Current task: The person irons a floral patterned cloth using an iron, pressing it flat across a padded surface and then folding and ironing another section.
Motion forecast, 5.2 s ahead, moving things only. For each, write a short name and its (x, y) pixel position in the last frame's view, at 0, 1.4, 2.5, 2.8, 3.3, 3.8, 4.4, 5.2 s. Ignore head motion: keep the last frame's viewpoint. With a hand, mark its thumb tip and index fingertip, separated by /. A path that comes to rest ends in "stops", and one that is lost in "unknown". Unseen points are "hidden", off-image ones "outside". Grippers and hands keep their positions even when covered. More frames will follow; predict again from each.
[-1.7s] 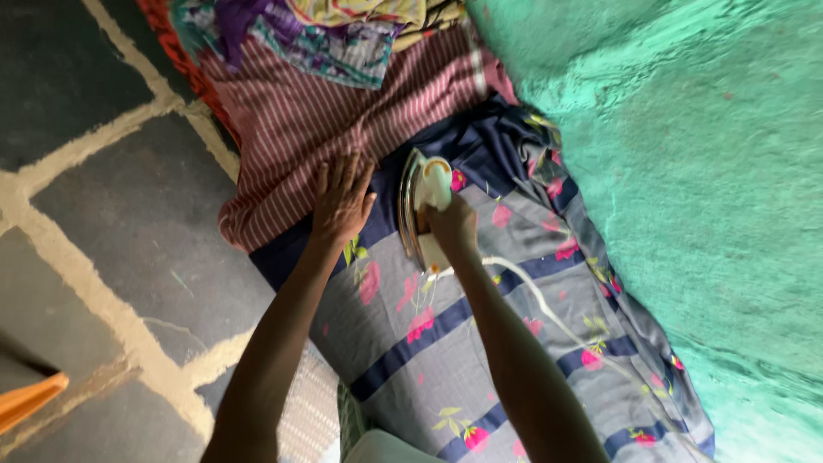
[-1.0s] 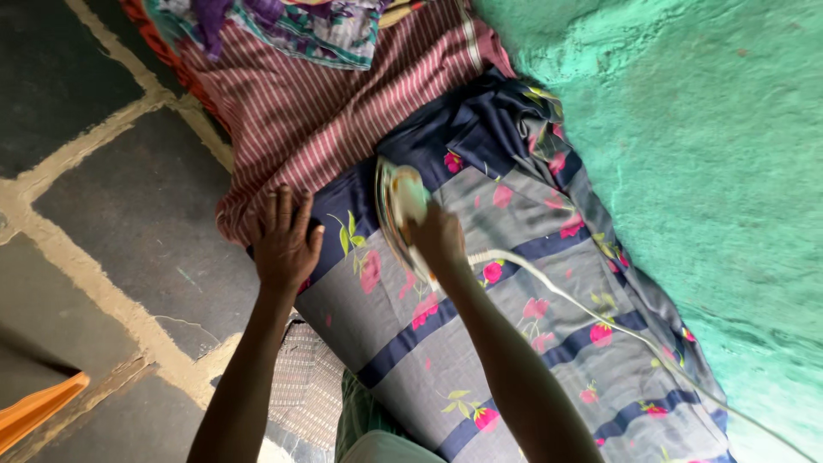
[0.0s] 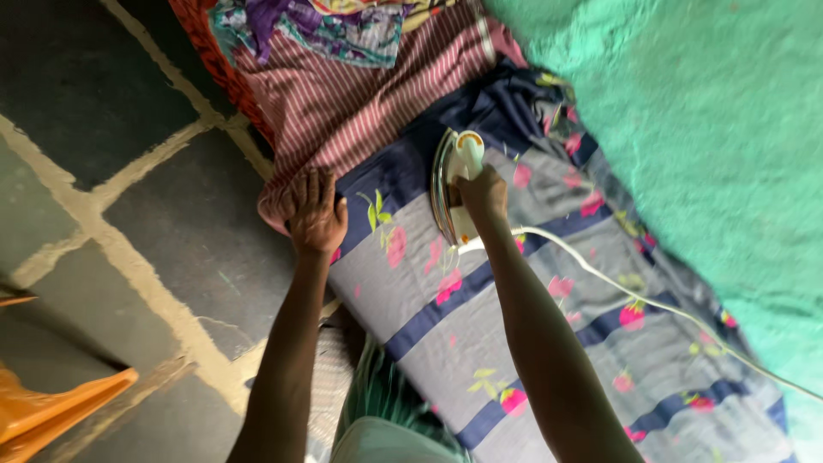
white and teal electric iron: (458, 186) (389, 228) (367, 248) (355, 254) (359, 324) (448, 282) (458, 248) (519, 209)
left hand: (345, 199)/(328, 170) (322, 246)/(325, 212) (317, 245)/(316, 213) (303, 231)/(311, 202) (290, 232)/(304, 213) (427, 227)/(443, 200) (459, 168)/(465, 138) (458, 219)/(470, 206)
right hand: (455, 178)/(473, 172) (393, 224)/(411, 217) (368, 249)/(381, 239) (352, 258)/(367, 244) (357, 345)/(376, 327) (450, 282)/(464, 283) (461, 255)/(477, 255) (532, 202)/(546, 207)

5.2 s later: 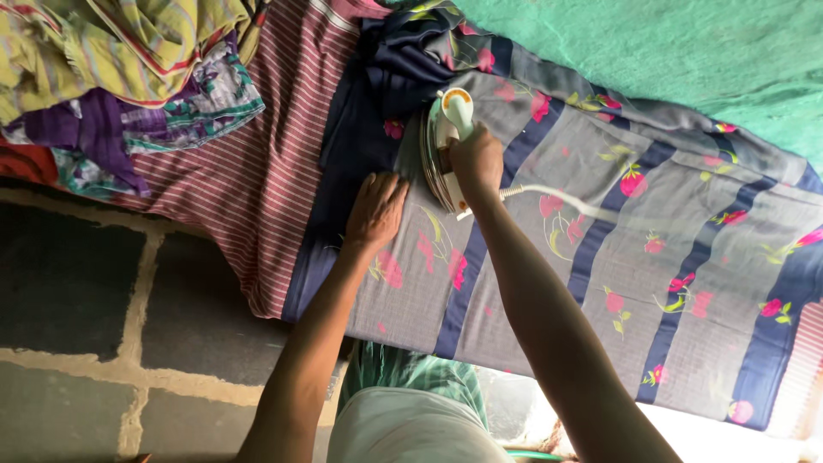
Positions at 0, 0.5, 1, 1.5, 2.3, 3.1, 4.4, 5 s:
white and teal electric iron: (447, 150) (451, 263) (441, 156) (436, 164) (401, 95) (389, 122) (368, 164) (521, 289)
left hand: (403, 199)/(405, 179) (410, 168)/(415, 136) (413, 97)/(414, 92) (407, 77)/(410, 56) (366, 198)/(352, 169) (373, 196)/(374, 170) (350, 204)/(334, 175) (381, 202)/(370, 180)
right hand: (453, 138)/(470, 130) (456, 270)/(471, 265) (449, 150)/(463, 149) (448, 169)/(456, 164) (405, 96)/(414, 79) (390, 128)/(405, 117) (377, 165)/(385, 153) (528, 299)/(541, 283)

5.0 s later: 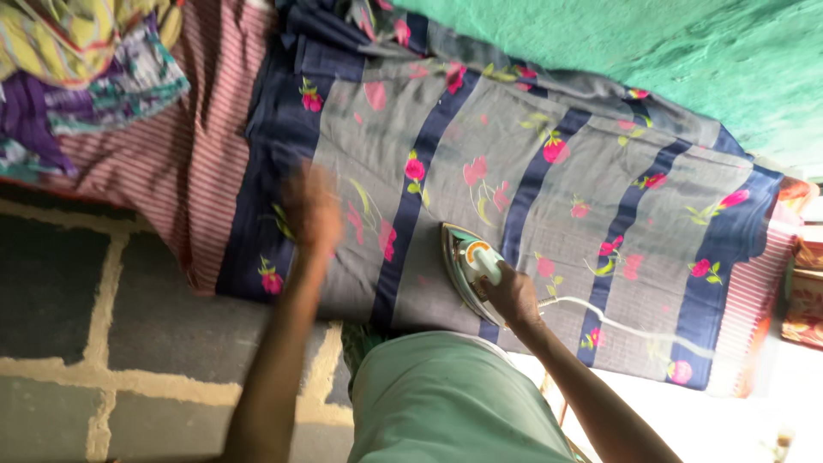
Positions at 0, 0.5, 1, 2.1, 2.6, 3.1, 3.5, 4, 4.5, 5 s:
white and teal electric iron: (476, 270) (415, 137) (472, 253) (503, 201) (511, 206) (528, 166) (528, 236) (562, 198) (554, 286) (675, 290)
left hand: (332, 189)/(320, 168) (380, 165)/(365, 137) (379, 122)/(362, 94) (372, 103)/(365, 85) (477, 141)/(485, 113) (480, 130)/(488, 102) (484, 130)/(491, 102) (487, 201)/(498, 174) (450, 252)/(452, 222) (455, 253)/(459, 225)
right hand: (482, 279)/(497, 263) (418, 140)/(429, 131) (470, 269)/(484, 252) (515, 205)/(527, 202) (519, 212)/(532, 206) (536, 166)/(547, 166) (532, 245)/(546, 244) (572, 197)/(582, 200) (559, 294)/(579, 290) (685, 289)/(699, 297)

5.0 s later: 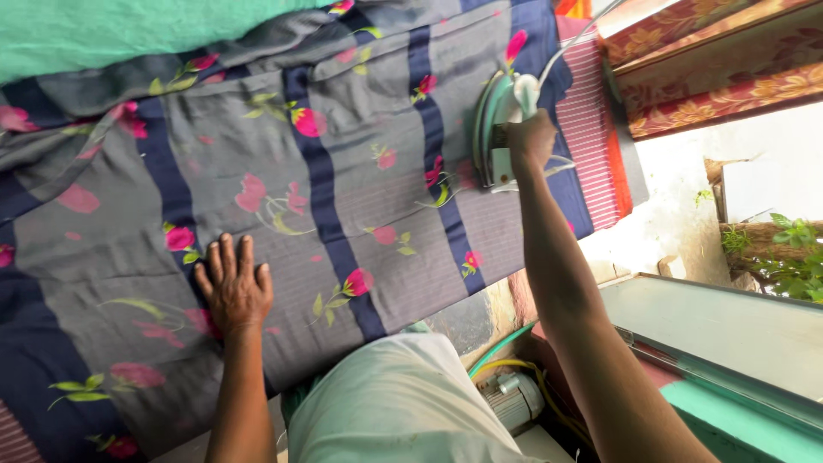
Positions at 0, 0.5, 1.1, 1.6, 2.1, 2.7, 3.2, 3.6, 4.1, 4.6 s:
white and teal electric iron: (503, 129) (499, 200) (544, 101) (562, 62) (538, 122) (569, 132) (512, 193) (368, 231) (278, 251) (409, 222)
left hand: (265, 265)/(246, 238) (257, 252)/(237, 223) (268, 271)/(226, 260) (328, 289)/(294, 286) (321, 280)/(292, 278) (324, 282)/(294, 280) (328, 276)/(299, 264) (267, 281)/(231, 267) (207, 265)/(168, 254) (210, 259)/(157, 255)
right hand: (509, 122)/(526, 120) (504, 195)/(521, 187) (556, 92)/(565, 98) (561, 40)/(565, 56) (546, 106)/(557, 99) (577, 125)/(585, 114) (521, 204)/(526, 179) (381, 233)/(369, 208) (280, 243)/(262, 221) (422, 224)/(410, 201)

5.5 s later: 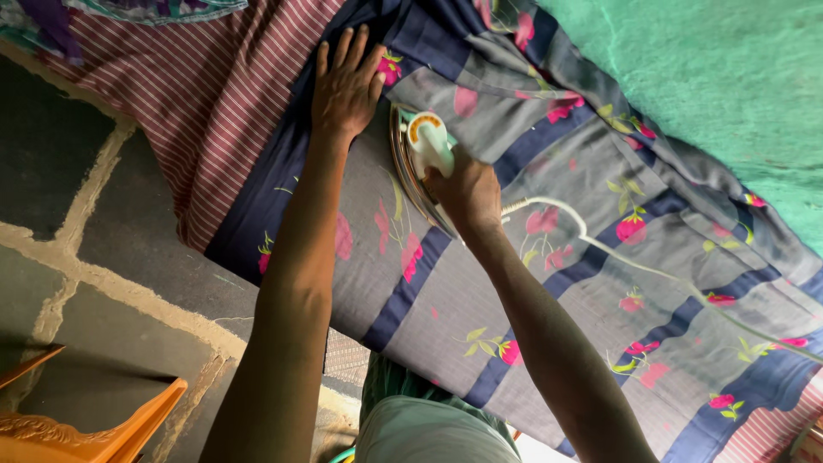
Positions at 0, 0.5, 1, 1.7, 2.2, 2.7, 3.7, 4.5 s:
white and teal electric iron: (426, 165) (398, 117) (504, 319) (452, 201) (521, 326) (668, 461) (526, 370) (558, 451)
left hand: (383, 75)/(380, 45) (361, 51)/(366, 24) unknown
right hand: (429, 169)/(446, 155) (405, 124)/(419, 108) (506, 338)/(525, 321) (465, 207)/(480, 192) (520, 341)/(546, 331) outside (530, 385)/(546, 367) outside/(575, 441)

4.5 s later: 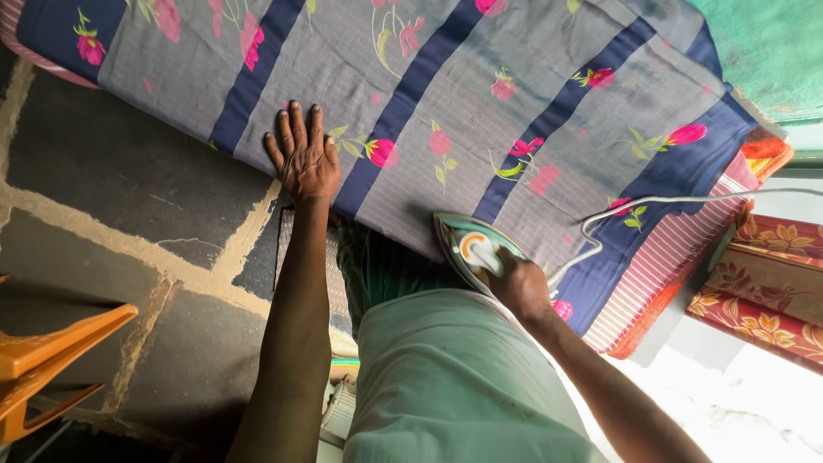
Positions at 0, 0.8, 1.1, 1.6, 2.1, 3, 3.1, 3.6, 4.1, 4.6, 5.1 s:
white and teal electric iron: (478, 255) (474, 238) (574, 289) (655, 198) (581, 310) (609, 238) (562, 224) (352, 113) outside (205, 5) (187, 9)
left hand: (331, 139)/(314, 108) (334, 137)/(318, 106) (341, 136)/(325, 105) (347, 129)/(328, 101) (346, 130)/(327, 102) (326, 130)/(308, 99) (322, 129)/(303, 98) (279, 120)/(256, 93) (207, 57)/(180, 31) (160, 31)/(135, 15) (142, 30)/(121, 14)
right hand: (477, 267)/(496, 244) (472, 255)/(493, 236) (575, 295)/(593, 294) (661, 200)/(674, 205) (589, 313)/(603, 313) (604, 234)/(623, 227) (562, 220)/(578, 210) (348, 111)/(358, 99) outside outside (181, 3)/outside

